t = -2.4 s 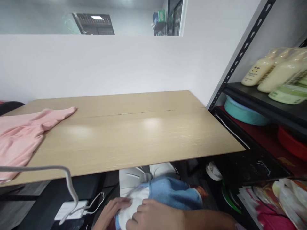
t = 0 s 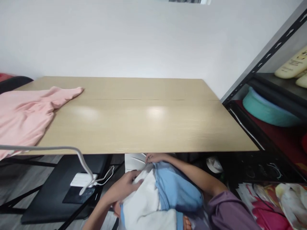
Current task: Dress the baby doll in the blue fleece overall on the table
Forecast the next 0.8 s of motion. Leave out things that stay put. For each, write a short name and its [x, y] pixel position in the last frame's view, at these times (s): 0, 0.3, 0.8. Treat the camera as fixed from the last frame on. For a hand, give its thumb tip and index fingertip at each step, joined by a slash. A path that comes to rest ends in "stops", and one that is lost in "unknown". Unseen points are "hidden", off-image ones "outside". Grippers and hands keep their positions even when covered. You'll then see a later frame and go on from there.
baby doll in white outfit: [144, 201] [142, 208] [143, 206]
left hand: [146, 180]/[145, 182] [136, 188]/[137, 189] [139, 187]/[140, 185]
right hand: [144, 162]/[147, 162] [156, 156]/[157, 157] [180, 165]/[175, 165]

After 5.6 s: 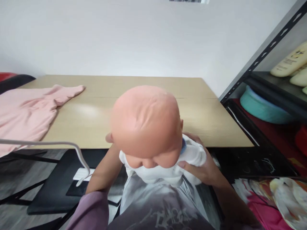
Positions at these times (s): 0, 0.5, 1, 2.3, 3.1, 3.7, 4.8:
baby doll in white outfit: [156, 157] [159, 131] [157, 123] [157, 113] [156, 109] stops
right hand: [178, 161]/[181, 134] [172, 122]/[173, 115] [167, 110]/[167, 110] [173, 116]/[173, 111] stops

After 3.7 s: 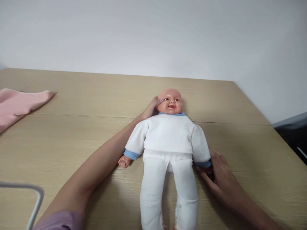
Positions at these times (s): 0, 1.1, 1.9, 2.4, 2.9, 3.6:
left hand: [164, 97]/[165, 98] [165, 97]/[171, 101] [165, 96]/[169, 101] [159, 104]/[155, 98] unknown
right hand: [199, 166]/[199, 151] [199, 166]/[199, 151] [199, 166]/[198, 153] [200, 162]/[211, 141] outside [210, 226]/[200, 208]

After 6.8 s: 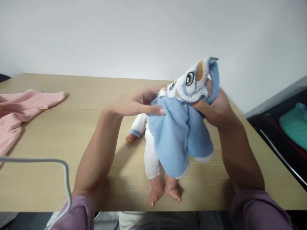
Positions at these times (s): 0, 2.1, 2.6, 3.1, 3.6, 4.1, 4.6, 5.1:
blue fleece elephant overall: [182, 121] [182, 128] [172, 176] [168, 170] [164, 166] [166, 166] [166, 161] [168, 159]
left hand: [169, 114]/[170, 106] [172, 127]/[165, 117] [154, 178]/[151, 170] [154, 171]/[152, 162] [153, 167]/[151, 162] [153, 168]/[153, 156] [147, 164]/[150, 155] [150, 162]/[152, 157]
right hand: [186, 100]/[180, 81] [172, 123]/[167, 110] [170, 173]/[164, 168] [168, 175]/[163, 168] [162, 169]/[158, 163] [162, 169]/[157, 159] [161, 165]/[159, 151] [166, 163]/[162, 149]

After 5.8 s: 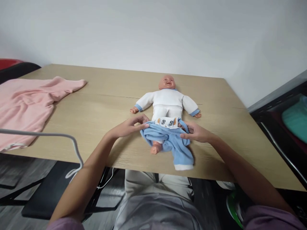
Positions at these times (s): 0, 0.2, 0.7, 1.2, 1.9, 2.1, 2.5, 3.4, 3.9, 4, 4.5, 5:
blue fleece elephant overall: [169, 137] [169, 137] [174, 136] [178, 142] [178, 131] [177, 132] [176, 129] [181, 142] [179, 148] [179, 149] [178, 142] [177, 135]
left hand: [149, 125]/[149, 126] [157, 113]/[155, 117] [178, 129]/[176, 125] [170, 135]/[171, 138] [168, 132]/[173, 135] [170, 132]/[171, 135] [162, 137]/[171, 135] [179, 138]/[180, 132] [173, 147]/[173, 138] [172, 146]/[173, 136] [174, 144]/[178, 132] [174, 139]/[177, 131]
right hand: [178, 137]/[173, 130] [179, 136]/[174, 130] [177, 139]/[172, 131] [190, 148]/[168, 142] [200, 139]/[188, 143] [197, 138]/[192, 142] [181, 134]/[177, 128] [183, 144]/[185, 147] [185, 151]/[184, 142] [185, 152]/[185, 142] [185, 147]/[191, 139] [187, 141]/[185, 139]

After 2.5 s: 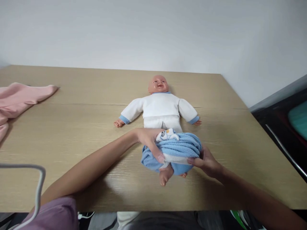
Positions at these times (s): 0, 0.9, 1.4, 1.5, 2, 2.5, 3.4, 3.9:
blue fleece elephant overall: [174, 152] [181, 161] [179, 170] [179, 171] [177, 162] [175, 153] [168, 148] [169, 151]
left hand: [156, 172]/[168, 161] [179, 157]/[179, 148] [172, 169]/[171, 157] [171, 169]/[171, 156] [173, 168]/[176, 151] [173, 159]/[176, 148] [158, 136]/[154, 134] [156, 142]/[154, 139]
right hand: [182, 159]/[175, 145] [184, 164]/[186, 165] [186, 173]/[184, 159] [187, 175]/[186, 159] [187, 169]/[192, 154] [188, 161]/[185, 157] [181, 133]/[181, 134] [184, 127]/[185, 130]

